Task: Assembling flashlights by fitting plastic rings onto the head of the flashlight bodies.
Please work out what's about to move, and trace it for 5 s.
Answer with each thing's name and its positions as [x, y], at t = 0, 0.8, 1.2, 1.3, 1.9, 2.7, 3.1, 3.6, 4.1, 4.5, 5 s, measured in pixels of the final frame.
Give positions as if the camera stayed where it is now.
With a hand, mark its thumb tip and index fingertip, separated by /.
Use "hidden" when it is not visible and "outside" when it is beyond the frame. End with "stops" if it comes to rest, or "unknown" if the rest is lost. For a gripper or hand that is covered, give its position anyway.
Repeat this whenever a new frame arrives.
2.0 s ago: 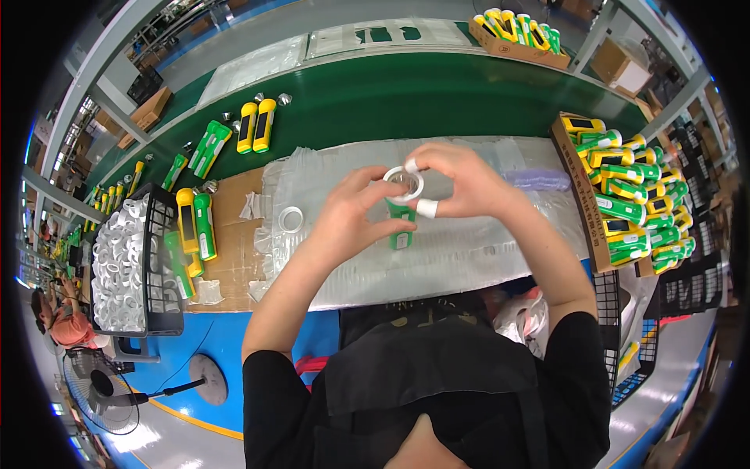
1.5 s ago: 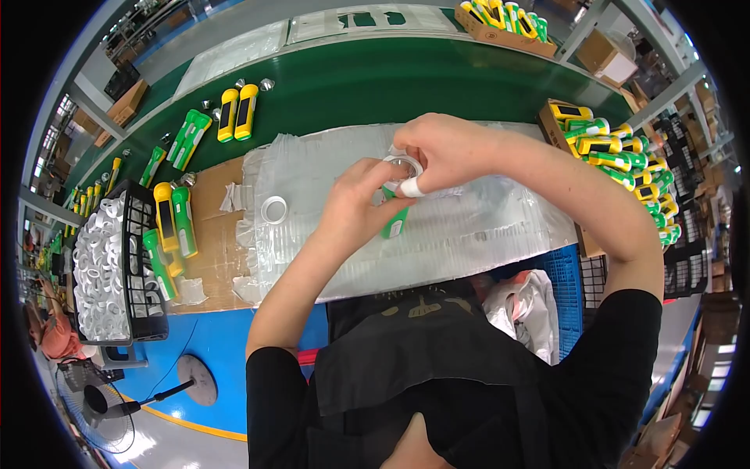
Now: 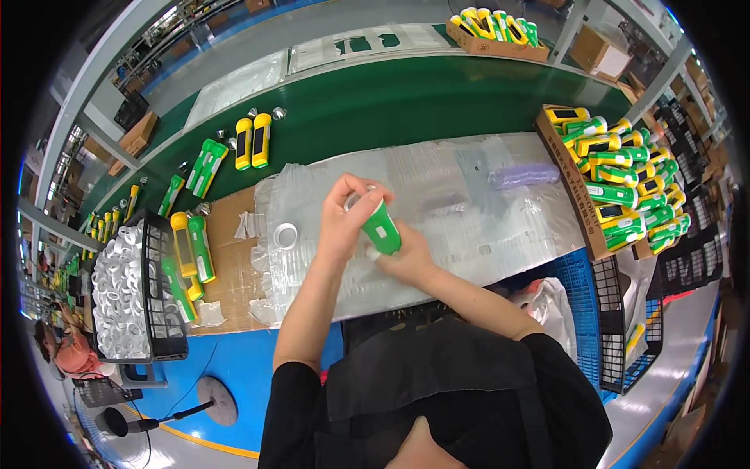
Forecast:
green and yellow flashlight: [379, 225] [428, 229] [538, 177] [582, 156] [563, 110] [571, 110] stops
white plastic ring: [364, 199] [417, 208] [550, 137] [592, 123] [578, 98] [585, 100] stops
green and yellow flashlight: [260, 141] [260, 141] [260, 141] [260, 141] [260, 141] [397, 206] [432, 264] [438, 289] [454, 274] [432, 288] [405, 228]
white plastic ring: [286, 236] [286, 236] [286, 236] [286, 236] [286, 236] [286, 236] [286, 236] [286, 236] [286, 236] [286, 236] [317, 219]
left hand: [380, 195]/[369, 196] [430, 223]/[421, 173] [412, 164]/[398, 131] [366, 152]/[354, 128] [268, 167]/[253, 149] [403, 239]/[383, 208] [400, 195]/[424, 192] [445, 251]/[454, 238] [425, 221]/[419, 190] [412, 255]/[426, 232] [328, 220]/[309, 189]
right hand: [366, 254]/[379, 235] [401, 260]/[403, 242] [532, 178]/[511, 194] [579, 160]/[560, 171] [559, 108]/[587, 109] [401, 179]/[396, 171] [419, 245]/[412, 219] [428, 254]/[424, 230] [463, 232]/[444, 222] [413, 257]/[405, 246] [385, 215]/[379, 192]

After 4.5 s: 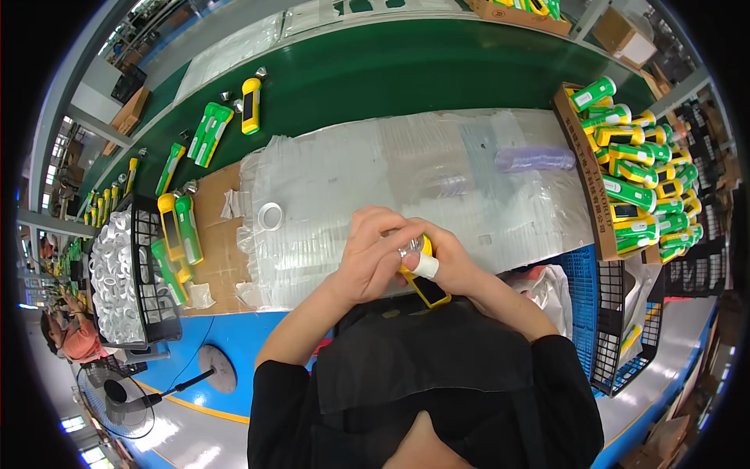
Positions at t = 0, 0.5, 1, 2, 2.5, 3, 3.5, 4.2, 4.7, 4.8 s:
green and yellow flashlight: [424, 276] [379, 216] [383, 219] [391, 230] [390, 231] [389, 233] [389, 206] [641, 223] [637, 222] [645, 210]
white plastic ring: [271, 216] [294, 207] [339, 192] [391, 201] [392, 196] [391, 200] [377, 186] [665, 208] [668, 219] [668, 221]
green and yellow flashlight: [251, 106] [251, 106] [251, 106] [251, 106] [251, 106] [251, 106] [251, 106] [251, 106] [251, 106] [276, 77]
left hand: [398, 252]/[415, 226] [311, 204]/[290, 171] [359, 217]/[343, 192] [403, 221]/[397, 192] [413, 212]/[406, 188] [408, 212]/[402, 188] [380, 203]/[369, 181] [415, 166]/[408, 132] [318, 112]/[300, 92] [317, 109]/[299, 89]
right hand: [399, 255]/[393, 238] [369, 207]/[364, 177] [363, 217]/[360, 183] [419, 204]/[404, 182] [401, 207]/[428, 166] [396, 211]/[423, 166] [364, 233]/[378, 194] [613, 201]/[598, 203] [629, 227]/[632, 230] [640, 226]/[645, 234]

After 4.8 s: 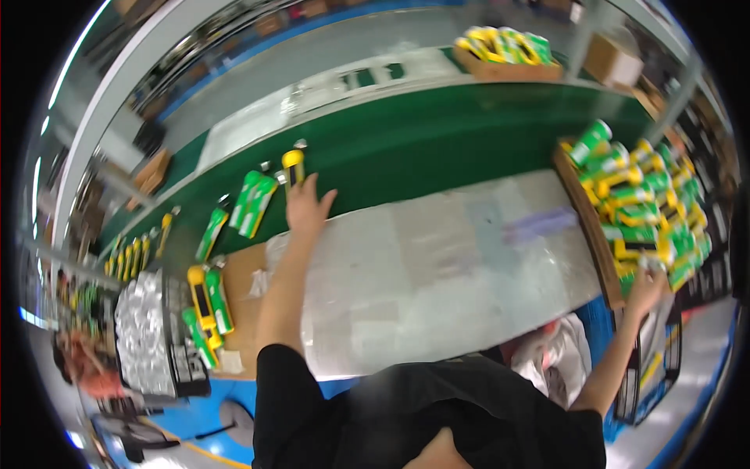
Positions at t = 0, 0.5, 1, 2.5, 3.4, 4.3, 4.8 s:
green and yellow flashlight: [642, 247] [628, 236] [634, 218] [627, 228] stops
white plastic ring: [668, 249] [658, 223] [665, 213] [648, 224] hidden hidden hidden
green and yellow flashlight: [294, 172] [281, 181] [290, 180] [467, 329] [242, 285] [185, 285] [183, 302]
left hand: [332, 192]/[314, 173] [287, 192]/[281, 177] [300, 200]/[290, 184] [437, 273]/[431, 248] [177, 334]/[148, 323] [185, 343]/[163, 323] [169, 338]/[161, 326]
right hand: [643, 258]/[649, 265] [633, 241]/[646, 242] [604, 222]/[621, 223] [468, 299]/[453, 284] [171, 291]/[180, 289] [144, 317]/[154, 315] [135, 317]/[145, 320]

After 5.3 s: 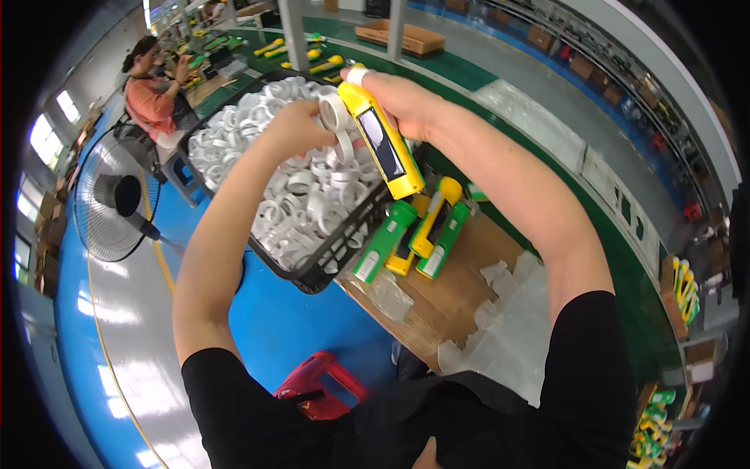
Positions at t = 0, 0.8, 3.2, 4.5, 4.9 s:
green and yellow flashlight: [380, 138] [564, 375] [575, 403] [590, 407] [577, 418]
handful of white plastic rings: [336, 124] [529, 322] [529, 331] stops
left hand: [337, 141]/[330, 121] [533, 331]/[552, 312] [485, 299]/[509, 275] [553, 354]/[564, 334] [523, 299]/[522, 285]
right hand: [346, 78]/[338, 89] [582, 330]/[567, 330] [627, 381]/[609, 357] [625, 392]/[617, 374] [604, 412]/[604, 388]

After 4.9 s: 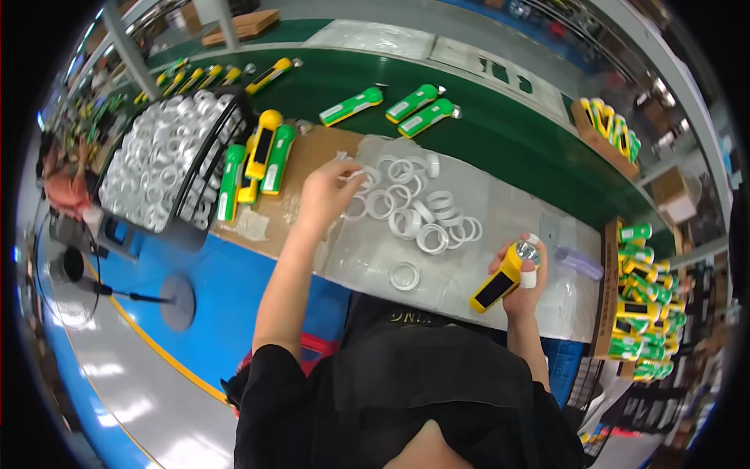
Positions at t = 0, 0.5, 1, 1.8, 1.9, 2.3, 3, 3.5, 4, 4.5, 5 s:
green and yellow flashlight: [502, 279] [507, 245] [509, 244] [523, 255] [525, 257] [519, 260] [517, 260] [513, 258] [501, 247] [539, 288] [624, 336]
white plastic ring: [363, 179] [435, 163] [483, 169] [551, 234] [557, 237] [552, 243] [552, 242] [541, 235] [528, 230] [574, 257] [623, 300]
left hand: [364, 178]/[359, 167] [431, 178]/[431, 153] [460, 194]/[458, 178] [505, 262]/[518, 237] [507, 262]/[523, 239] [511, 267]/[519, 246] [514, 259]/[522, 239] [512, 258]/[521, 236] [494, 237]/[499, 222] [541, 245]/[544, 220] [483, 196]/[491, 169]
right hand: [531, 258]/[523, 234] [503, 246]/[509, 225] [491, 242]/[500, 220] [513, 250]/[526, 222] [524, 249]/[534, 225] [533, 259]/[531, 242] [524, 262]/[537, 239] [516, 247]/[534, 233] [475, 252]/[494, 236] [539, 283]/[513, 283] [622, 339]/[621, 345]

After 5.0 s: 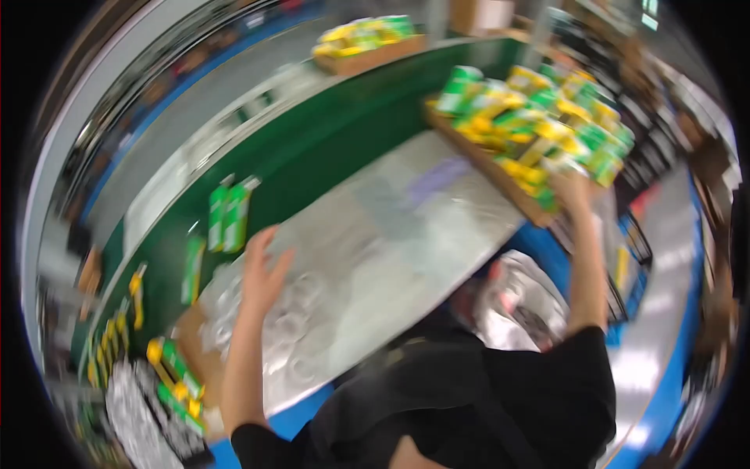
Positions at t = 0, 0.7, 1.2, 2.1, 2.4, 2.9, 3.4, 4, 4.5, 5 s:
white plastic ring: [479, 195] [571, 150] stops
green and yellow flashlight: [237, 218] [268, 203] [363, 329] [401, 311] [389, 315] [352, 331] [332, 294] [334, 300] [345, 295] [344, 296]
white plastic ring: hidden hidden hidden hidden hidden hidden [251, 287] [305, 281] [337, 267] [336, 262]
left hand: [289, 250]/[273, 224] [279, 217]/[255, 199] [305, 264]/[338, 256] [364, 265]/[347, 243] [356, 303]/[355, 271] [320, 309]/[322, 282] [262, 293]/[256, 266] [322, 306]/[307, 285] [351, 295]/[337, 271] [348, 286]/[336, 265]
right hand: [553, 174]/[559, 177] [411, 191]/[406, 184] [346, 321]/[332, 306] [384, 283]/[371, 272] [370, 299]/[356, 286] [331, 313]/[318, 294] [311, 285]/[303, 263] [318, 292]/[300, 255] [363, 264]/[341, 261] [338, 281]/[347, 242]

